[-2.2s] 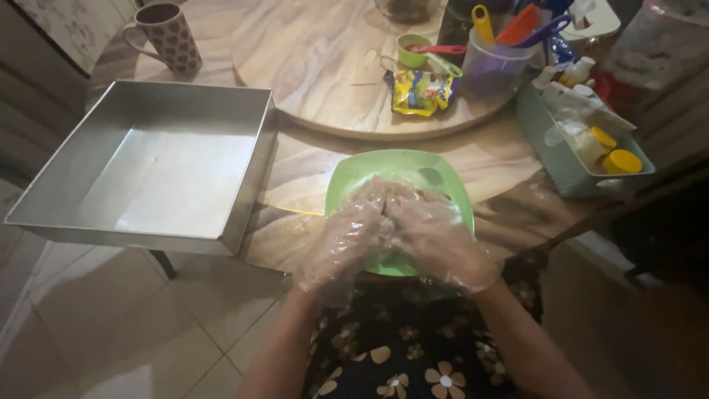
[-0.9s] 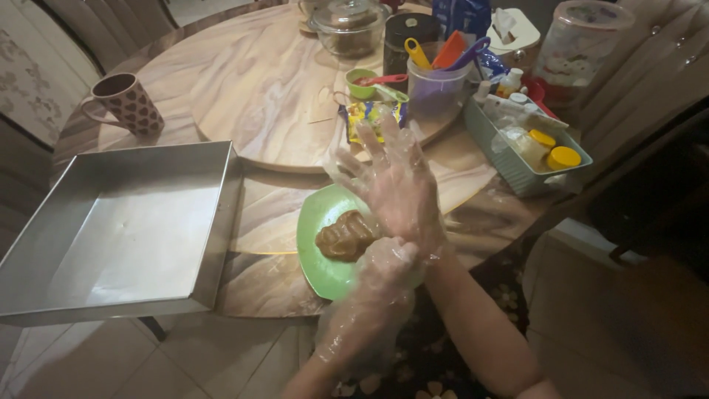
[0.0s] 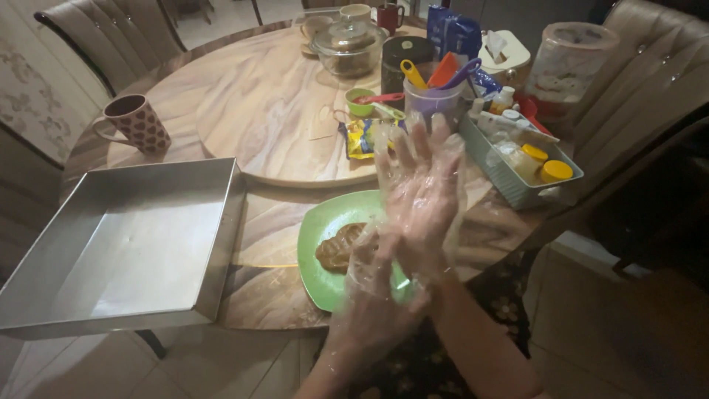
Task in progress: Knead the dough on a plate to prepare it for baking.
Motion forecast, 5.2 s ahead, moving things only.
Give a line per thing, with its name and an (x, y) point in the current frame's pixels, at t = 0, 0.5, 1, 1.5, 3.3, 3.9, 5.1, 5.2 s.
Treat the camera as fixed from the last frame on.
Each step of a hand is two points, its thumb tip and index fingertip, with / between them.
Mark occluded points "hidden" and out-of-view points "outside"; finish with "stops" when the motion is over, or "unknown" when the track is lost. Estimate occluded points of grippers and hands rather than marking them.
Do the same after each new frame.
brown dough: (346, 247) (346, 247) (346, 247) (346, 247) (351, 240) (352, 231) (362, 233) (355, 236)
left hand: (418, 281)/(409, 247) (402, 283)/(401, 260) (388, 286)/(391, 255) (384, 284)/(394, 261) (323, 257)/(314, 221) (313, 240)/(300, 214) (295, 239)/(290, 216) (300, 238)/(294, 216)
right hand: (456, 153)/(441, 115) (462, 154)/(445, 116) (445, 145)/(438, 123) (420, 155)/(432, 124) (363, 289)/(343, 240) (335, 270)/(333, 233) (337, 271)/(322, 246) (322, 274)/(310, 244)

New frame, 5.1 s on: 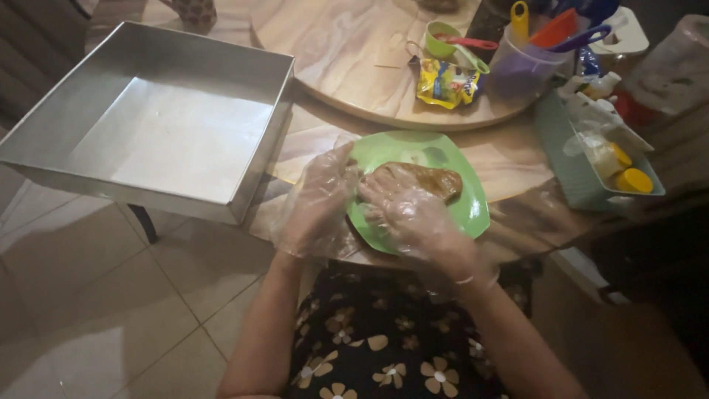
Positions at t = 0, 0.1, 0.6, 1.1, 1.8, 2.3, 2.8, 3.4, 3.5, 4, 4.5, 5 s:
brown dough: (412, 185) (408, 186) (408, 183) (405, 188) (404, 183) (401, 186) (397, 189) (398, 198) (392, 196) (403, 191) (403, 198) (398, 192)
left hand: (348, 170)/(345, 144) (352, 170)/(348, 145) (363, 182)/(352, 144) (362, 188)/(357, 145) (355, 177)/(365, 152) (375, 216)/(361, 151) (376, 211)/(372, 157) (384, 228)/(390, 180) (380, 224)/(386, 173) (383, 221)/(383, 160) (373, 228)/(375, 180) (380, 227)/(378, 162)
right hand: (371, 216)/(360, 186) (359, 214)/(352, 180) (383, 194)/(364, 172) (386, 232)/(372, 189) (361, 229)/(343, 193) (405, 230)/(380, 199) (404, 227)/(381, 197) (440, 189)/(423, 174) (435, 180)/(427, 170) (412, 185)/(399, 157) (438, 183)/(416, 178) (451, 193)/(433, 183)

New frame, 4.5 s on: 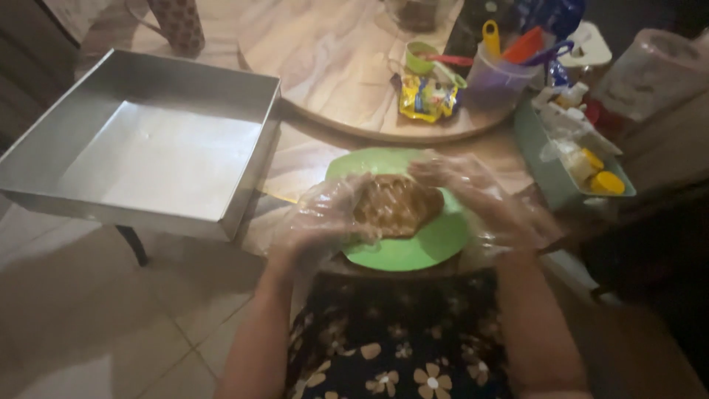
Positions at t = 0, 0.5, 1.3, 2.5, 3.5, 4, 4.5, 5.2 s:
brown dough: (397, 206) (391, 201) (396, 199) (397, 201) (378, 204) (396, 194) (414, 193) (411, 191)
left hand: (369, 237)/(368, 190) (375, 236)/(371, 172) (376, 241)/(375, 176) (386, 238)/(378, 175) (351, 179)/(364, 161) (320, 175)/(327, 155) (326, 183)/(328, 149) (345, 184)/(334, 151)
right hand: (430, 191)/(409, 187) (443, 201)/(425, 191) (439, 236)/(422, 215) (434, 241)/(411, 215) (406, 185)/(409, 173) (334, 215)/(319, 186) (339, 236)/(321, 185) (360, 215)/(378, 213)

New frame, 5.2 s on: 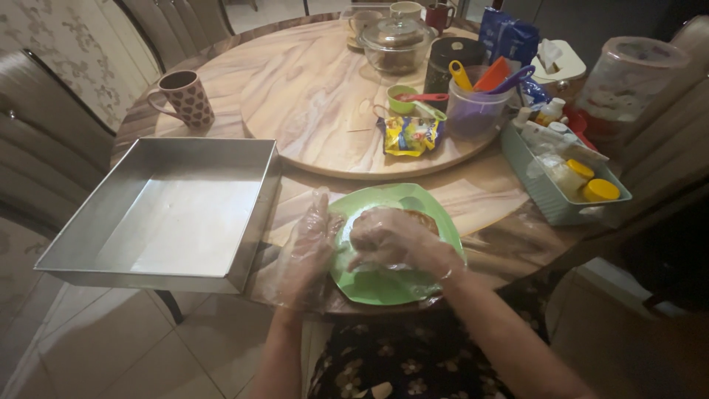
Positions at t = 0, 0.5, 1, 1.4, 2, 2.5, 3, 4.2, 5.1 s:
brown dough: (395, 227) (399, 228) (401, 238) (398, 240) (403, 239) (394, 231) (393, 229) (385, 239) (374, 237)
left hand: (336, 229)/(324, 200) (353, 253)/(348, 214) (387, 264)/(391, 216) (403, 272)/(380, 228) (407, 267)/(384, 218) (393, 269)/(379, 215) (396, 272)/(382, 219) (380, 254)/(353, 200) (333, 238)/(333, 178)
right hand: (351, 256)/(369, 252) (382, 261)/(369, 244) (430, 223)/(442, 201) (416, 236)/(432, 228) (401, 242)/(413, 221) (388, 272)/(383, 231) (359, 274)/(365, 225) (360, 225)/(366, 217) (341, 227)/(346, 225)

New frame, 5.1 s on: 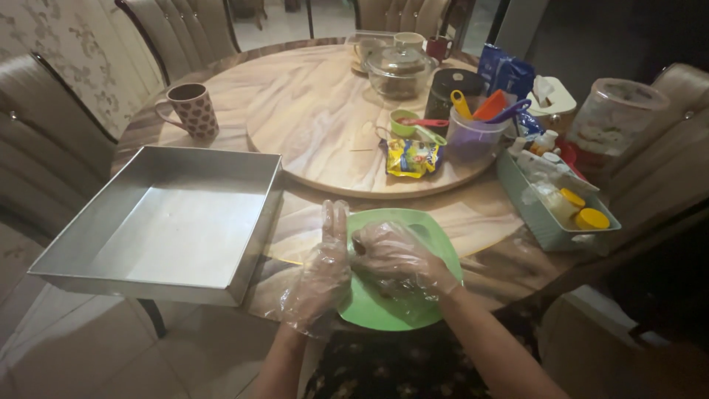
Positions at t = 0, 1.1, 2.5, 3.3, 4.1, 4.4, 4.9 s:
brown dough: (379, 264) (391, 260) (387, 251) (377, 251) (376, 253) (379, 255) (389, 263)
left hand: (337, 263)/(341, 204) (370, 275)/(382, 236) (380, 263)/(373, 264) (394, 279)/(386, 263) (384, 267)/(376, 249) (390, 267)/(388, 248) (395, 295)/(393, 274)
right hand: (347, 252)/(351, 250) (393, 302)/(388, 238) (393, 260)/(380, 242) (355, 259)/(369, 256) (391, 270)/(384, 235) (390, 286)/(382, 250) (387, 297)/(396, 255)

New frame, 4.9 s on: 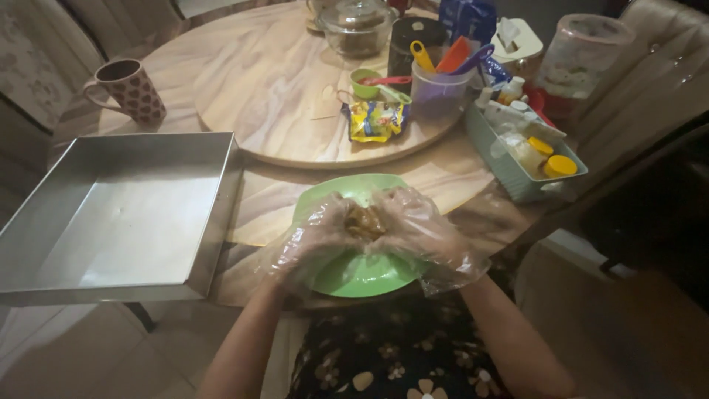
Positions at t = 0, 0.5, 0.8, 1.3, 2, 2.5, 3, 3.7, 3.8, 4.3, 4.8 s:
brown dough: (363, 223) (368, 219) (361, 223) (348, 226) (344, 207) (361, 215) (359, 236) (354, 233) (343, 236) stops
left hand: (373, 254)/(369, 233) (365, 217)/(360, 214) (349, 245)/(347, 202) (364, 266)/(353, 226) (330, 213)/(303, 171) (358, 255)/(337, 180) (352, 251)/(342, 207) (348, 268)/(321, 206) (343, 288)/(318, 201) (345, 255)/(341, 237) (337, 252)/(339, 252)
right hand: (363, 256)/(370, 214) (375, 238)/(367, 210) (381, 247)/(364, 208) (357, 244)/(349, 211) (337, 224)/(333, 220) (359, 192)/(362, 175) (382, 256)/(360, 221) (367, 249)/(366, 202) (356, 259)/(348, 212) (355, 248)/(341, 220) (347, 250)/(339, 224)

